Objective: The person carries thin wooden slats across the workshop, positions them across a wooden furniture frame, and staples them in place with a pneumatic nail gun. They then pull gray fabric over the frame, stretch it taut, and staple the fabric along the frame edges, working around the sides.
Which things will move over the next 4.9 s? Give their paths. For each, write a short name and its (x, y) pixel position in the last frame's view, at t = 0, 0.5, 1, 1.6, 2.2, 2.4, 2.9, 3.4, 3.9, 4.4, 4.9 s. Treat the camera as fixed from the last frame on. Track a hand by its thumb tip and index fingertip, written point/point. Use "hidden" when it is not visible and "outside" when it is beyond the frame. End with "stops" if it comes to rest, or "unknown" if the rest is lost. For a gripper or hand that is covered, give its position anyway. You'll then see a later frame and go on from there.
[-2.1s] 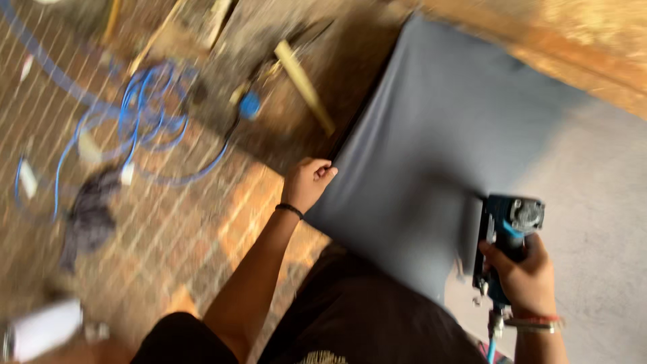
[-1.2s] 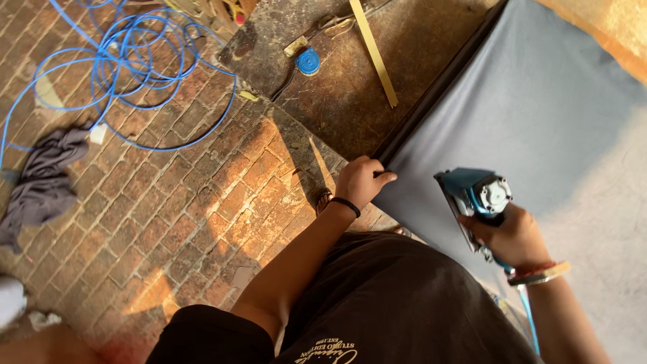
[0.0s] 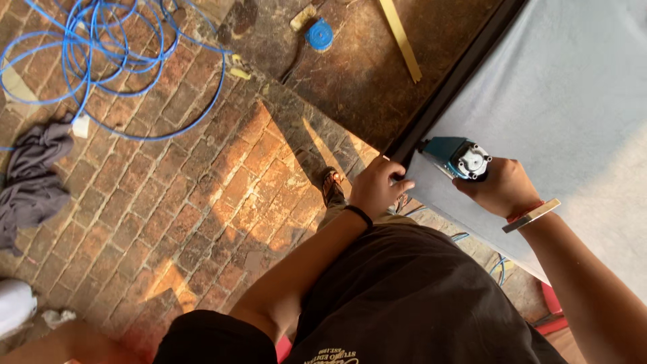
blue pneumatic staple gun: (460, 161) (454, 153) (455, 164) (451, 174) (446, 182) (442, 184) (519, 151) (587, 49) (582, 0) (573, 8) (553, 31)
gray fabric sheet: (561, 142) (548, 135) (557, 142) (554, 150) (567, 157) (567, 157) (567, 157) (605, 136) (578, 145) (565, 154) (567, 156)
left hand: (413, 183)/(401, 174) (407, 175)/(395, 180) (408, 175)/(396, 170) (407, 175)/(401, 163) (357, 152)/(362, 147) (358, 156)/(363, 151) (433, 135)/(432, 122) (501, 51)/(479, 47) (496, 42)/(477, 61) (496, 48)/(483, 63) (497, 55)/(479, 69)
right hand: (458, 183)/(472, 182) (452, 177)/(470, 184) (455, 188)/(473, 191) (459, 198)/(482, 203) (456, 206)/(467, 204) (454, 208)/(467, 207) (519, 176)/(532, 169) (577, 74)/(596, 78) (572, 27)/(589, 29) (567, 37)/(601, 42) (550, 61)/(575, 70)

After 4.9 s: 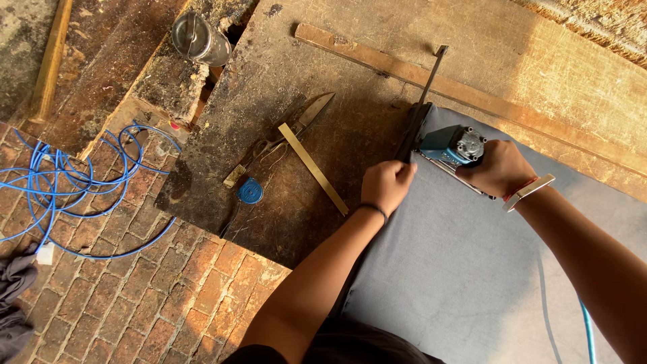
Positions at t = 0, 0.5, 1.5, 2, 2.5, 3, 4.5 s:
blue pneumatic staple gun: (455, 149) (444, 168) (434, 195) (421, 223) (415, 245) (405, 273) outside
left hand: (415, 172)/(405, 180) (397, 196)/(389, 208) (386, 227)/(379, 242) (387, 229)/(380, 240) (373, 254)/(359, 248) (336, 225)/(332, 223) (483, 358)/(482, 351)
right hand: (459, 173)/(481, 177) (449, 192)/(470, 192) (441, 220)/(460, 221) (430, 245)/(443, 239) (425, 265)/(432, 258) (415, 287)/(417, 275) outside

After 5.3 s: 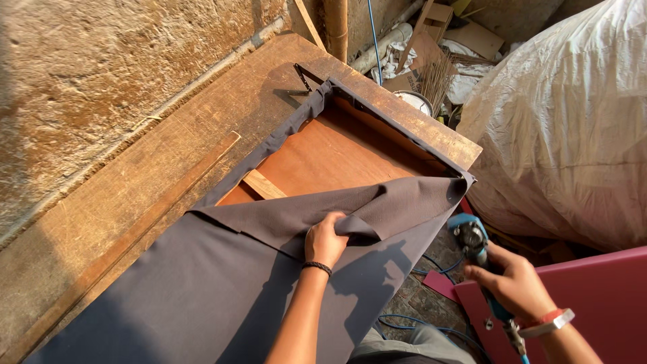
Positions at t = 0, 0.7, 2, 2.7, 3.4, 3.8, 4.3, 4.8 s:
blue pneumatic staple gun: (477, 258) (387, 110) (384, 120) stops
gray fabric sheet: (253, 278) (296, 252) (287, 250) (292, 237) (291, 229) (291, 229) (287, 228) (300, 236)
left hand: (343, 234)/(339, 213) (321, 78)/(311, 72) (321, 113)/(319, 105) (312, 102)/(312, 100) (318, 109)/(315, 104) (313, 101)/(311, 101) (315, 102)/(316, 102) (321, 104)/(321, 106)
right hand: (467, 270)/(468, 255) (390, 133)/(385, 112) (319, 114)/(326, 121) (325, 117)/(327, 116) (326, 115)/(326, 113) (325, 117)/(325, 110) (334, 114)/(336, 108) (388, 140)/(392, 125)

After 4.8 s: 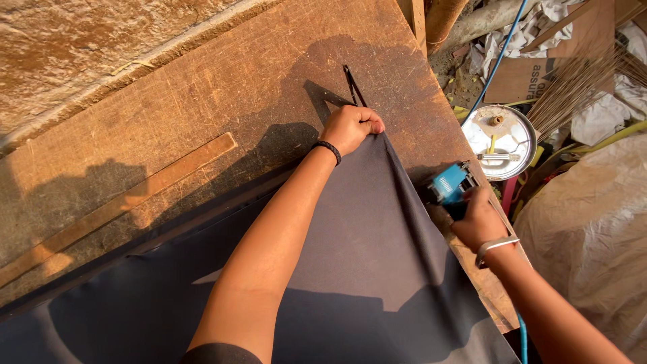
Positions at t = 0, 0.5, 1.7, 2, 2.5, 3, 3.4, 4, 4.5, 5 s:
blue pneumatic staple gun: (460, 194) (438, 130) (408, 74) (402, 73) (426, 118) (440, 176) (458, 225) (478, 262) stops
gray fabric sheet: (283, 283) (289, 275) (273, 270) (274, 270) (282, 265) (253, 311) (253, 311) (297, 302) (262, 296) (268, 286)
left hand: (382, 127)/(380, 128) (387, 123)/(390, 122) (380, 123)/(384, 123) (384, 123)/(385, 123) (367, 119)/(367, 117) (377, 174)/(376, 172) (400, 298)/(400, 293) (474, 351)/(492, 325) (478, 328)/(473, 319) (451, 333)/(453, 328)
right hand: (450, 215)/(470, 193) (455, 150)/(463, 127) (419, 94)/(418, 101) (416, 92)/(418, 100) (428, 137)/(443, 145) (423, 196)/(434, 164) (439, 231)/(444, 206) outside/(482, 360) (458, 335)/(462, 334) (463, 344)/(466, 341)

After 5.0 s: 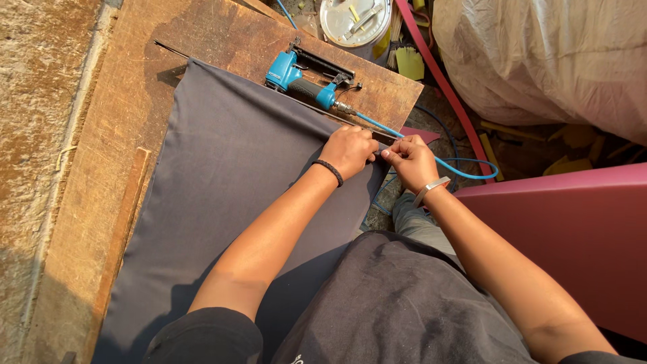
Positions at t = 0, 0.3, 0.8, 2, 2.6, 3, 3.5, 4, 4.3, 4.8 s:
blue pneumatic staple gun: (306, 81) (306, 81) (306, 81) (300, 71) (309, 63) (409, 149) (376, 199) (369, 198) stops
gray fabric sheet: (217, 217) (224, 210) (223, 211) (232, 220) (217, 240) (249, 208) (264, 207) (267, 208) stops
left hand: (372, 155)/(372, 150) (377, 150)/(376, 149) (378, 153)/(374, 150) (377, 142)/(375, 143) (372, 141)/(372, 146) (385, 151)/(383, 146) (395, 153)/(391, 153) (395, 156)/(392, 156) (396, 153)/(394, 152) (350, 163)/(340, 143)
right hand: (384, 154)/(389, 151) (384, 160)/(388, 150) (381, 159)/(386, 148) (350, 91)/(354, 79) (319, 100)/(322, 60) (410, 161)/(414, 150) (388, 210)/(394, 190) (386, 206)/(388, 194) (378, 203)/(381, 190) (374, 199)/(378, 187)

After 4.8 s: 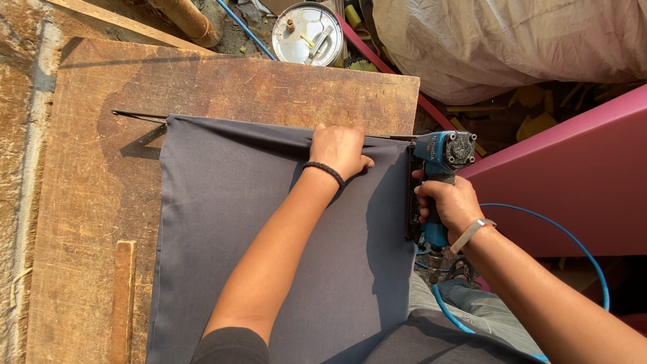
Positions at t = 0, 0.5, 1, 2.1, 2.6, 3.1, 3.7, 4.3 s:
blue pneumatic staple gun: (439, 180) (440, 180) (423, 177) (422, 187) (326, 281) outside outside outside
gray fabric sheet: (283, 253) (280, 252) (279, 251) (229, 307) stops
left hand: (373, 165)/(353, 149) (375, 149)/(363, 144) (375, 138)/(363, 135) (380, 202)/(359, 163) (327, 311)/(282, 306) outside outside outside
right hand: (420, 189)/(415, 178) (420, 189)/(414, 177) (409, 183)/(404, 173) (412, 169)/(388, 162) (321, 257)/(295, 260) outside outside outside

